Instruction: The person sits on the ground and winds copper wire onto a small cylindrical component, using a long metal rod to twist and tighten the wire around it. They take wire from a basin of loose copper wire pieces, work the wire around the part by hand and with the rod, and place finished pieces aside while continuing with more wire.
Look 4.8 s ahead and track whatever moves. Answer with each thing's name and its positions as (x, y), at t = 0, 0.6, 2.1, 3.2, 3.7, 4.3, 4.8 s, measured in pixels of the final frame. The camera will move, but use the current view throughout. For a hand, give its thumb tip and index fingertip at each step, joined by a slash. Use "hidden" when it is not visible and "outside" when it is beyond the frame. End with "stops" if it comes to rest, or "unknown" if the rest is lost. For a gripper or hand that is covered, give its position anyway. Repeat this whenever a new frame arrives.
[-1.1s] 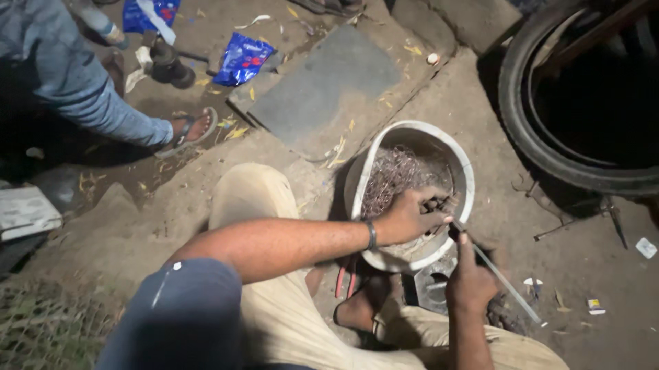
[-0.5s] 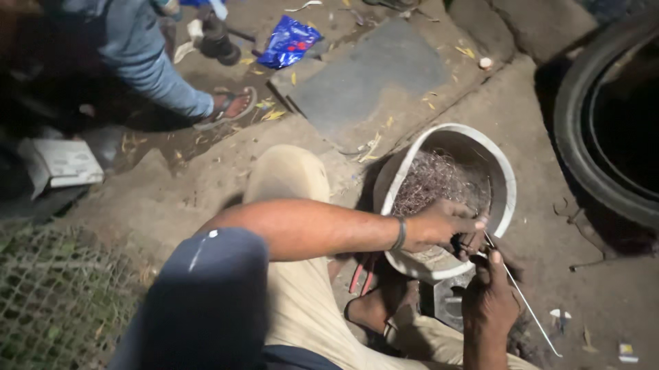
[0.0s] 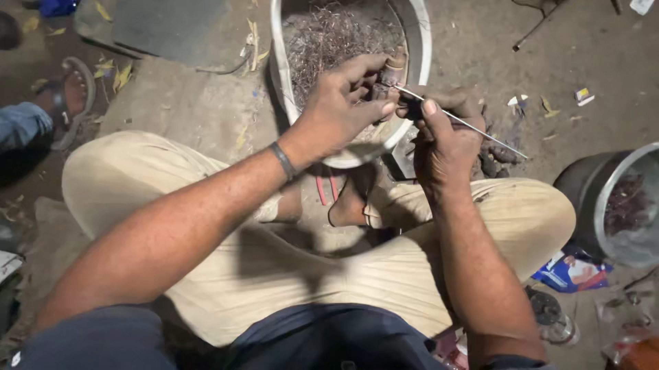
small cylindrical motor armature: (388, 80) (390, 77) (379, 68) (379, 74) (380, 66) (367, 70) (366, 84)
long thin metal rod: (460, 121) (465, 135) (445, 96) (453, 84) hidden hidden hidden
left hand: (389, 109)/(390, 63) (397, 108)/(391, 59) (396, 91)/(388, 54) (391, 79)/(390, 64) (394, 78)/(390, 66) (378, 66)/(378, 52) (362, 76)/(383, 64)
right hand: (429, 106)/(431, 104) (424, 106)/(437, 110) (432, 84)/(418, 81) (422, 86)/(410, 83) (445, 100)/(437, 93) (386, 106)/(387, 93) (414, 100)/(417, 97)

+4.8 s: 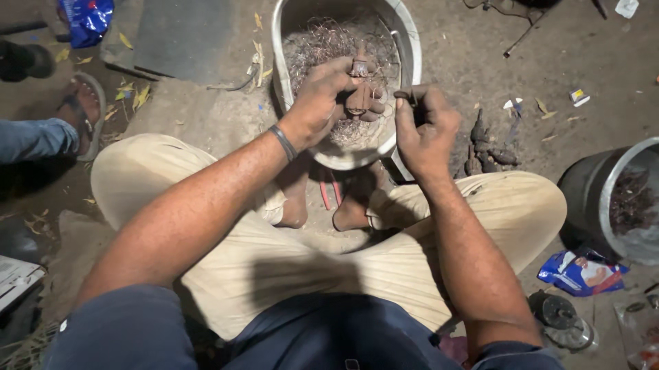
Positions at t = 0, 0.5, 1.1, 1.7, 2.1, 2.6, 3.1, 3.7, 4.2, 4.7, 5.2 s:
small cylindrical motor armature: (358, 87) (366, 110) (360, 103) (323, 32) (334, 64) (342, 74) (349, 62) (358, 70) (353, 72) (371, 97) (373, 95)
copper wire strand: hidden hidden (448, 51) (364, 74) hidden hidden hidden hidden hidden hidden hidden
left hand: (354, 80)/(373, 69) (370, 112)/(379, 89) (367, 123)/(369, 95) (327, 27)/(325, 19) (351, 67)/(347, 46) (345, 57)/(351, 43) (346, 50)/(359, 37) (362, 60)/(368, 46) (361, 65)/(372, 41) (376, 94)/(383, 75) (378, 100)/(381, 63)
right hand: (403, 99)/(405, 96) (418, 96)/(420, 89) (418, 86)/(413, 78) (395, 95)/(391, 89) (370, 112)/(382, 88) (369, 103)/(367, 97) (380, 105)/(379, 98) (383, 109)/(382, 107) (402, 100)/(402, 91) (385, 103)/(389, 87) (386, 102)/(391, 95)

